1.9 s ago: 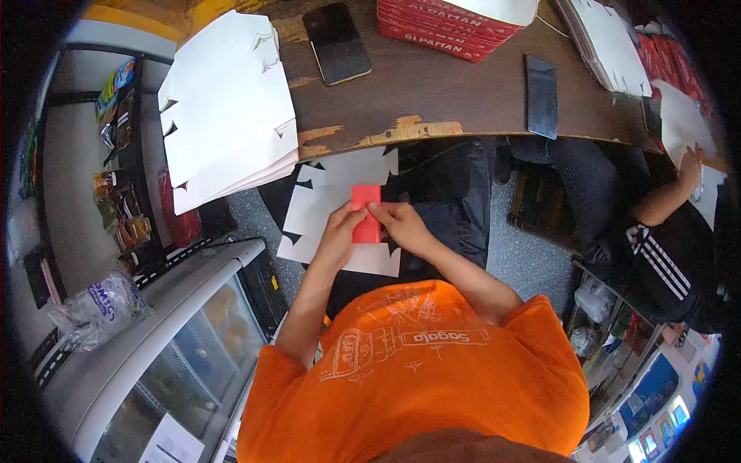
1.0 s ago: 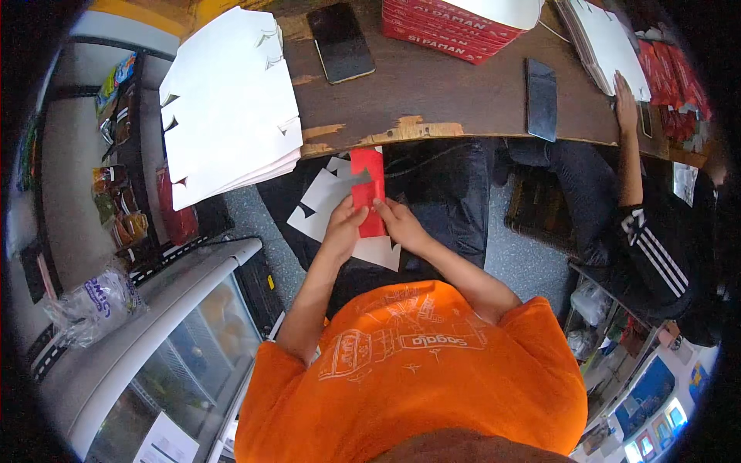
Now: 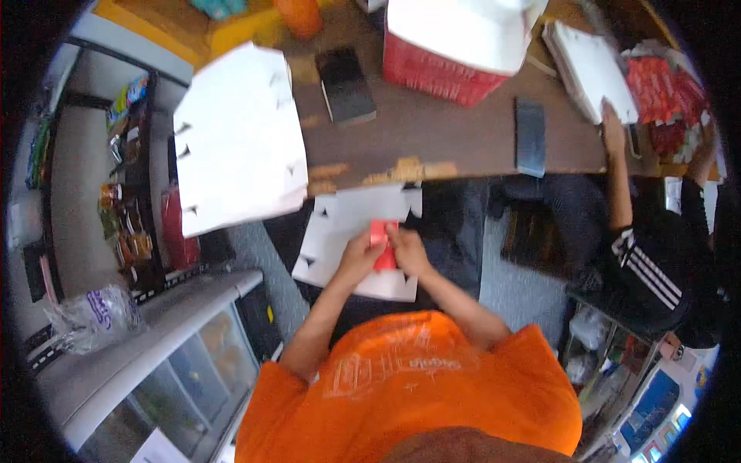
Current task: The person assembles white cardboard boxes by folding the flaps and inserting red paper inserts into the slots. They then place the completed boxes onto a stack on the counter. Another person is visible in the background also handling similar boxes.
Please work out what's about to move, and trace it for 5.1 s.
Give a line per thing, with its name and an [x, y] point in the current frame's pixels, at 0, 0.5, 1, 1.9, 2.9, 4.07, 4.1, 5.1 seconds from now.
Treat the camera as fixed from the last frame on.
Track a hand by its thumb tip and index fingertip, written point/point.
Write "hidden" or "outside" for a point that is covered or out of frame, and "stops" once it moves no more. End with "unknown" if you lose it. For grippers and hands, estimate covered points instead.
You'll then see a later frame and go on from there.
red and white cardboard food box: [359, 240] [367, 221] [387, 224] [393, 211] [399, 219] [380, 210] [380, 209] [386, 234]
left hand: [383, 244]/[385, 235] [386, 207]/[389, 202] [400, 203]/[405, 197] [388, 265]/[400, 245] [395, 219]/[395, 208] [380, 243]/[361, 210] [376, 240]/[353, 208] [382, 241]/[376, 249]
right hand: [387, 225]/[387, 246] [403, 237]/[407, 215] [426, 223]/[432, 221] [453, 188]/[439, 193] [403, 210]/[402, 206] [393, 209]/[390, 211] [398, 208]/[397, 208] [407, 251]/[394, 239]

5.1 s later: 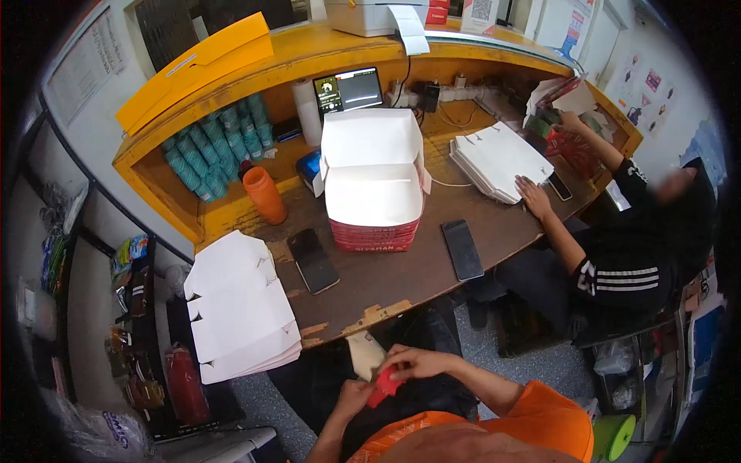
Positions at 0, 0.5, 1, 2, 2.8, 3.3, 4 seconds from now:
red and white cardboard food box: [375, 370] [377, 367] [374, 369] [377, 356] [372, 404] [381, 389] [371, 369]
left hand: [374, 377]/[372, 385] [379, 382]/[375, 394] [370, 375]/[378, 380] [361, 364]/[356, 358] [351, 405]/[331, 383] [357, 401]/[353, 384] [324, 366]/[334, 359]
right hand: [394, 377]/[381, 371] [381, 368]/[378, 356] [380, 378]/[375, 367] [404, 357]/[401, 327] [378, 385]/[361, 368] [397, 347]/[392, 341] [395, 341]/[391, 337]

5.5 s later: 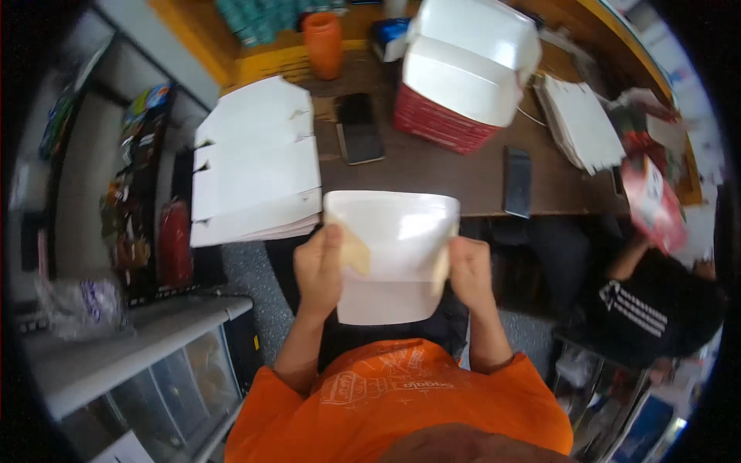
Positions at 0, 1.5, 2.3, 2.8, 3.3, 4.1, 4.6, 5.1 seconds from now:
red and white cardboard food box: [390, 255] [399, 299] [410, 276] [485, 185] [475, 51] [452, 44] stops
left hand: [334, 228]/[351, 241] [367, 258]/[365, 258] [357, 259]/[365, 249] [381, 135]/[406, 129] [407, 101]/[410, 97] [464, 132]/[447, 118] [456, 121]/[439, 113] [448, 106]/[485, 68]
right hand: [449, 237]/[444, 260] [428, 266]/[418, 257] [470, 231]/[472, 207] [482, 292]/[549, 232] [507, 139]/[520, 68] [462, 140]/[489, 89] [480, 140]/[473, 124] [467, 129]/[461, 116]

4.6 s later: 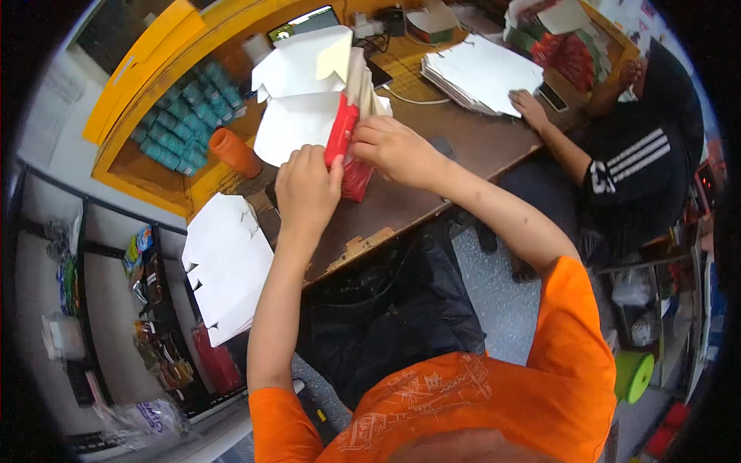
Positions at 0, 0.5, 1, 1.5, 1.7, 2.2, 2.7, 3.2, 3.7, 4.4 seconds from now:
red and white cardboard food box: [308, 102] [308, 100] [314, 95] [312, 98] [312, 98] [341, 92] [349, 90] [356, 84] [340, 103] [293, 143]
stack of nested red and white boxes: [347, 162] [347, 162] [347, 162] [347, 162] [329, 156] [361, 158] [343, 153] [369, 145] [362, 165] [319, 194]
left hand: [338, 159]/[322, 162] [328, 152]/[333, 103] [334, 140]/[334, 104] [242, 135]/[267, 132] [257, 149]/[273, 147] [324, 129]/[300, 109] [399, 133]/[382, 100] [305, 149]/[317, 141] [316, 192]/[300, 181] [458, 261]/[459, 257]
right hand: [370, 160]/[355, 152] [356, 158]/[345, 151] [356, 164]/[347, 150] [347, 208]/[378, 158] [348, 205]/[378, 149] [379, 186]/[399, 147] [386, 189]/[394, 156] [400, 180]/[411, 151] [397, 189]/[397, 159] [378, 140]/[370, 133]

